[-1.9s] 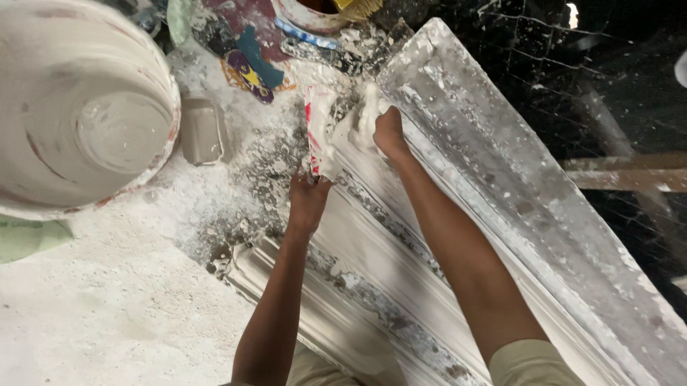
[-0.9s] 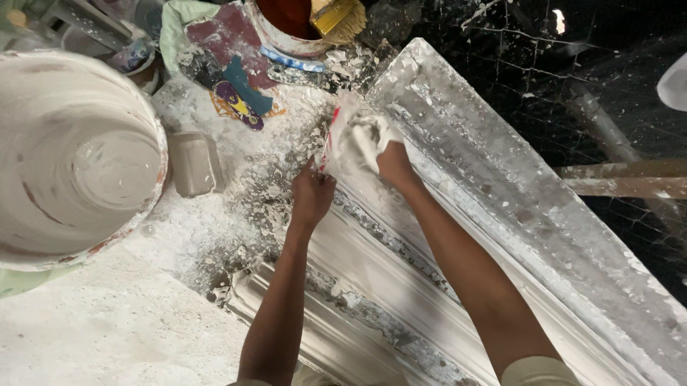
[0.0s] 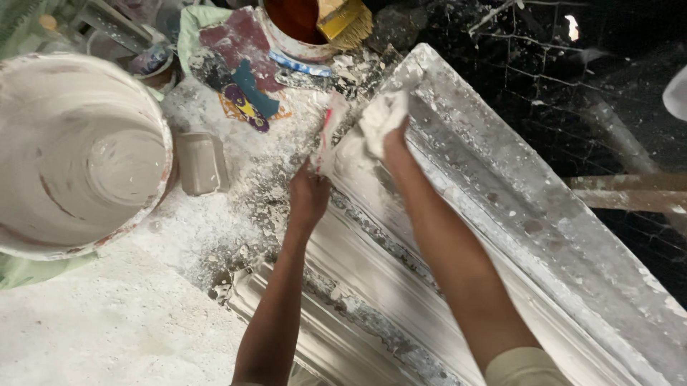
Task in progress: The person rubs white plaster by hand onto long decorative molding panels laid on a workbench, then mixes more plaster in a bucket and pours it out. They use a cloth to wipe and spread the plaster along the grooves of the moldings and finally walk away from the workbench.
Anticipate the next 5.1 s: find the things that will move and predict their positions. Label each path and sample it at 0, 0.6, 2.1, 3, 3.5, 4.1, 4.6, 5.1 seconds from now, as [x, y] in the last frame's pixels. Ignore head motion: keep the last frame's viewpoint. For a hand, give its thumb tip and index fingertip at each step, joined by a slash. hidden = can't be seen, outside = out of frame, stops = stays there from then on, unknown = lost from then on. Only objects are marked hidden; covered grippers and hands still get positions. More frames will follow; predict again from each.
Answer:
white and red flexible plastic scraper: [330, 134] [352, 140] [350, 151] [418, 210] [484, 269] [605, 366] outside outside
left hand: [323, 182]/[310, 156] [328, 179]/[329, 160] [351, 199]/[337, 177] [414, 258]/[406, 237] [490, 318]/[482, 300] outside/[588, 383] outside outside
right hand: [397, 81]/[384, 103] [365, 149]/[365, 115] [364, 164]/[376, 120] [443, 230]/[440, 225] [496, 274]/[493, 268] [605, 374]/[611, 352] outside outside

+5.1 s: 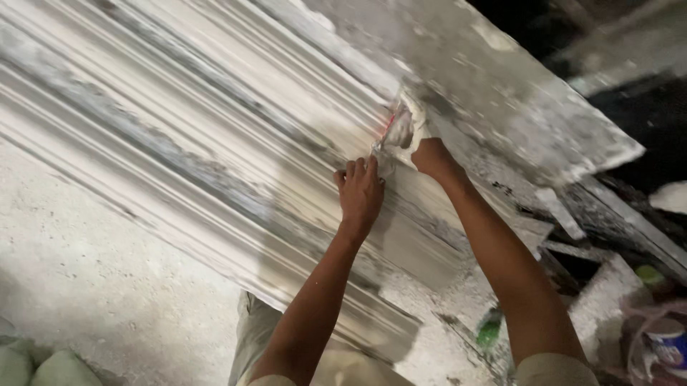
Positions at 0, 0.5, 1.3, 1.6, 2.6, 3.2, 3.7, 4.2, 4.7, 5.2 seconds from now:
white and red flexible plastic scraper: [389, 131] [467, 191] [498, 238] [553, 260] [264, 50] outside outside outside outside outside
left hand: [381, 182]/[373, 157] [443, 236]/[442, 212] [499, 274]/[501, 267] [535, 286]/[528, 267] [255, 103]/[260, 87] outside outside outside outside outside
right hand: [392, 141]/[405, 100] [466, 196]/[493, 159] [463, 259]/[473, 248] [513, 247]/[524, 235] [392, 100]/[393, 98] outside outside outside outside outside

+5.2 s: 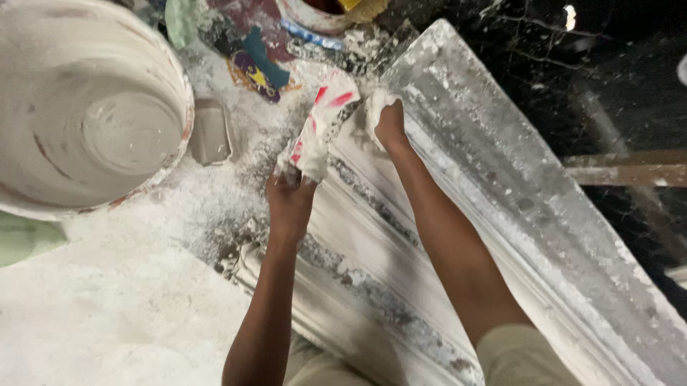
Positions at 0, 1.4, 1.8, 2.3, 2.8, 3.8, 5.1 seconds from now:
white and red flexible plastic scraper: [322, 120] [356, 119] [358, 126] [351, 123] [346, 129] [448, 220] [619, 380]
left hand: [314, 178]/[301, 162] [340, 162]/[331, 147] [343, 173]/[337, 151] [338, 169]/[328, 149] [338, 172]/[327, 153] [431, 259]/[429, 239] outside
right hand: [376, 94]/[369, 99] [373, 120]/[385, 82] [358, 138]/[372, 89] [347, 133]/[363, 80] [364, 135]/[372, 121] [452, 230]/[464, 198] outside/[639, 369]

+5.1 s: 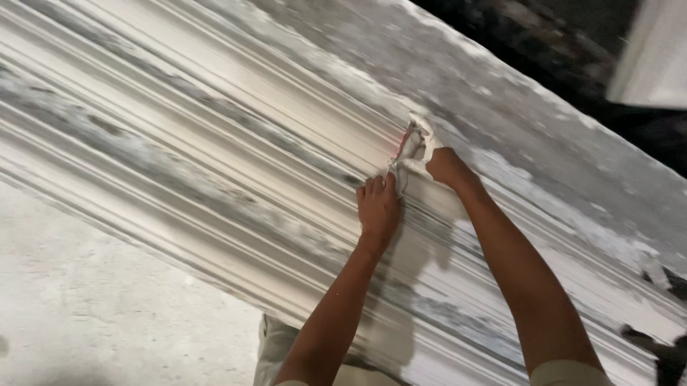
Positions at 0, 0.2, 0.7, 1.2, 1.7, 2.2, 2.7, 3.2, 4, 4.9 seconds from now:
white and red flexible plastic scraper: [404, 147] [448, 175] [551, 240] [617, 283] [621, 306] [611, 267] [475, 220] [489, 208] [474, 202] [541, 244]
left hand: [398, 199]/[391, 175] [439, 220]/[433, 197] [541, 284]/[540, 266] [596, 324]/[600, 302] [619, 341]/[623, 324] [584, 303]/[580, 298] [485, 263]/[480, 251] [472, 243]/[465, 232] [462, 242]/[452, 225] [549, 294]/[545, 276]
right hand: [400, 163]/[411, 113] [449, 187]/[464, 145] [550, 256]/[562, 213] [612, 291]/[641, 258] [594, 312]/[601, 303] [677, 272]/[663, 273] [504, 163]/[495, 172] [500, 210]/[508, 180] [476, 210]/[483, 170] [552, 251]/[547, 234]

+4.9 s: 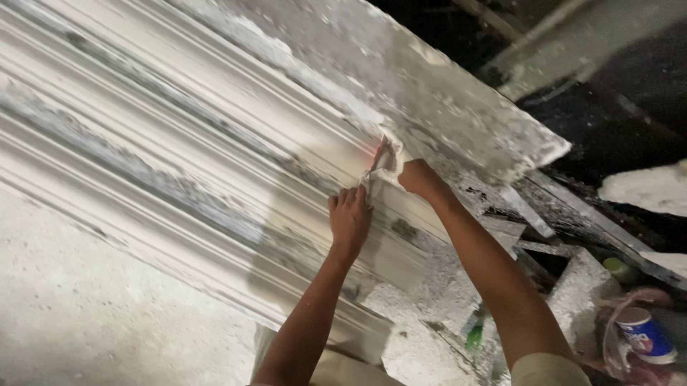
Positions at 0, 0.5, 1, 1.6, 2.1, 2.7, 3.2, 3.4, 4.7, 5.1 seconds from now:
white and red flexible plastic scraper: [376, 161] [443, 214] [463, 242] [455, 238] [496, 276] outside outside outside outside outside
left hand: [370, 208]/[362, 187] [425, 250]/[426, 228] [448, 259]/[448, 239] [428, 262]/[425, 243] [454, 293]/[473, 267] outside outside outside outside outside
right hand: [397, 174]/[399, 158] [442, 210]/[458, 188] [473, 236]/[463, 229] [525, 265]/[513, 254] [528, 339]/[521, 318] outside outside outside outside outside

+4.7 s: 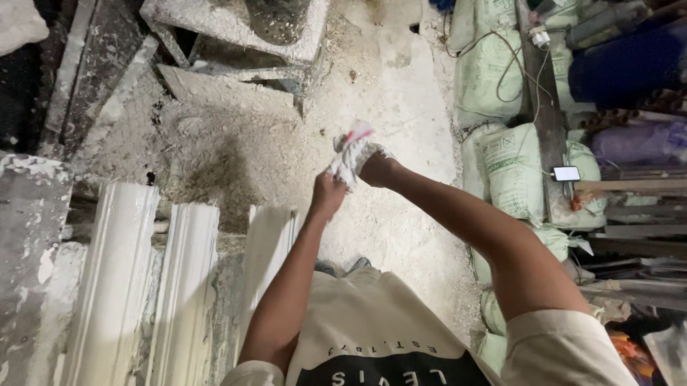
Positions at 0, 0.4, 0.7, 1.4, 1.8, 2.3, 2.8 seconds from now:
white and red flexible plastic scraper: [351, 150] [353, 154] [310, 138] [214, 118] [300, 111] [381, 43] outside
left hand: [346, 179]/[348, 168] [344, 180]/[347, 166] [304, 165]/[292, 141] [223, 159]/[182, 150] [299, 142]/[280, 122] [377, 72]/[375, 60] outside
right hand: [363, 170]/[347, 151] [356, 168]/[355, 160] [330, 147]/[344, 123] [275, 83]/[274, 83] [345, 109]/[343, 119] [451, 53]/[446, 60] outside

